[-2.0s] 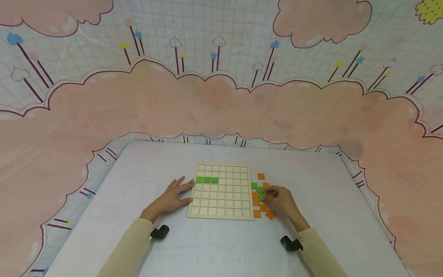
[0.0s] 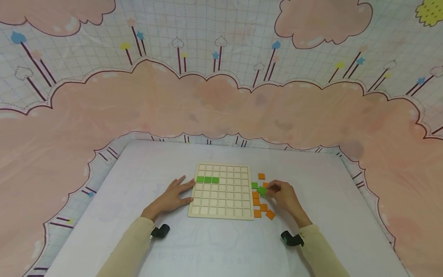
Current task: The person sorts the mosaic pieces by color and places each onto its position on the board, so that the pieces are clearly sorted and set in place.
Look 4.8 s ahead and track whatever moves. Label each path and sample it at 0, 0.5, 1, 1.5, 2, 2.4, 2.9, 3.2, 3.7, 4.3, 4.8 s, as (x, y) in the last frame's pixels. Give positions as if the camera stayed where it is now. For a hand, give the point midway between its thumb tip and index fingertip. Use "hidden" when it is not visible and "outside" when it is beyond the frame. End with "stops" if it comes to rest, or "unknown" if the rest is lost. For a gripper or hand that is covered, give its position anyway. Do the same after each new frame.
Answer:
green square tile: (265, 193) (259, 186) (249, 183) (237, 180) (228, 179) (225, 180) stops
right hand: (262, 190) (256, 185) (246, 181) (235, 179) (226, 177) (222, 178) (220, 177) (220, 177) (219, 179) (220, 177) (223, 175)

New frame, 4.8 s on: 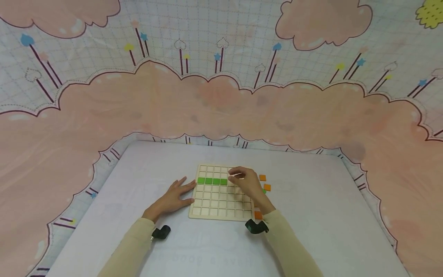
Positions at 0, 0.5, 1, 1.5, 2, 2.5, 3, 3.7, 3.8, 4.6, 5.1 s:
green square tile: (264, 192) (264, 192) (264, 192) (264, 192) (264, 192) (264, 192) (261, 191) (263, 190) (263, 190) (261, 185) (255, 183)
right hand: (224, 175) (234, 175) (246, 178) (256, 181) (261, 186) (261, 191) (260, 190) (260, 191) (260, 191) (259, 184) (253, 182)

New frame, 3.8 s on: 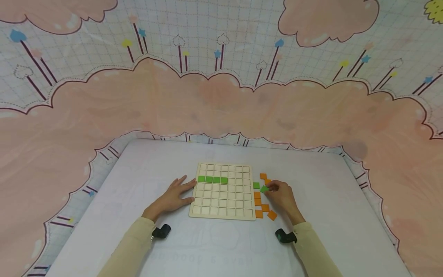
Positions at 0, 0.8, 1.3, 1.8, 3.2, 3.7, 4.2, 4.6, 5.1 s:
green square tile: (264, 189) (262, 185) (256, 182) (247, 181) (232, 181) stops
right hand: (261, 190) (260, 184) (254, 181) (245, 179) (230, 178) (229, 178) (229, 177) (230, 174) (236, 175)

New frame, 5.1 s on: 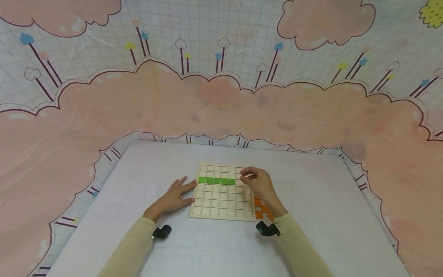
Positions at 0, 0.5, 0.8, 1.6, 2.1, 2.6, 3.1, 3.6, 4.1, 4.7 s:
green square tile: (256, 187) (256, 187) (256, 187) (256, 187) (256, 187) (256, 186) (257, 186) (259, 185) (256, 183) (247, 182)
right hand: (236, 175) (249, 177) (254, 176) (256, 184) (255, 185) (255, 186) (255, 186) (257, 185) (255, 182) (245, 180)

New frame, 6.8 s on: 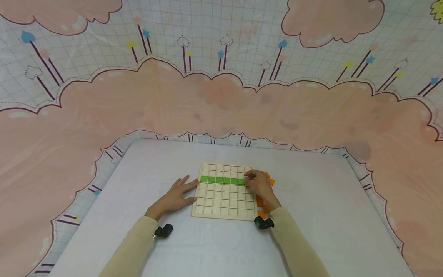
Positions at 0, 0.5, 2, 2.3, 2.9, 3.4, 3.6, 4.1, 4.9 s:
orange square tile: (274, 216) (274, 216) (274, 216) (274, 216) (274, 216) (274, 216) (274, 216) (274, 215) (273, 206)
right hand: (239, 179) (240, 177) (260, 184) (266, 189) (271, 200) (271, 209) (272, 213) (271, 216) (271, 205)

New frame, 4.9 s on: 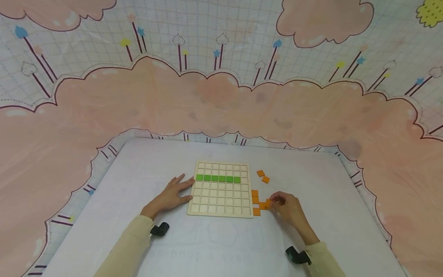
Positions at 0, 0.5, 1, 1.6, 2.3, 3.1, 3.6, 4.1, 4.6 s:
orange square tile: (269, 203) (261, 197) (252, 192) (238, 184) (224, 183) (210, 182) (203, 184) (200, 183) (198, 184)
right hand: (266, 202) (259, 195) (248, 190) (235, 183) (221, 181) (206, 180) (200, 181) (197, 180) (196, 182)

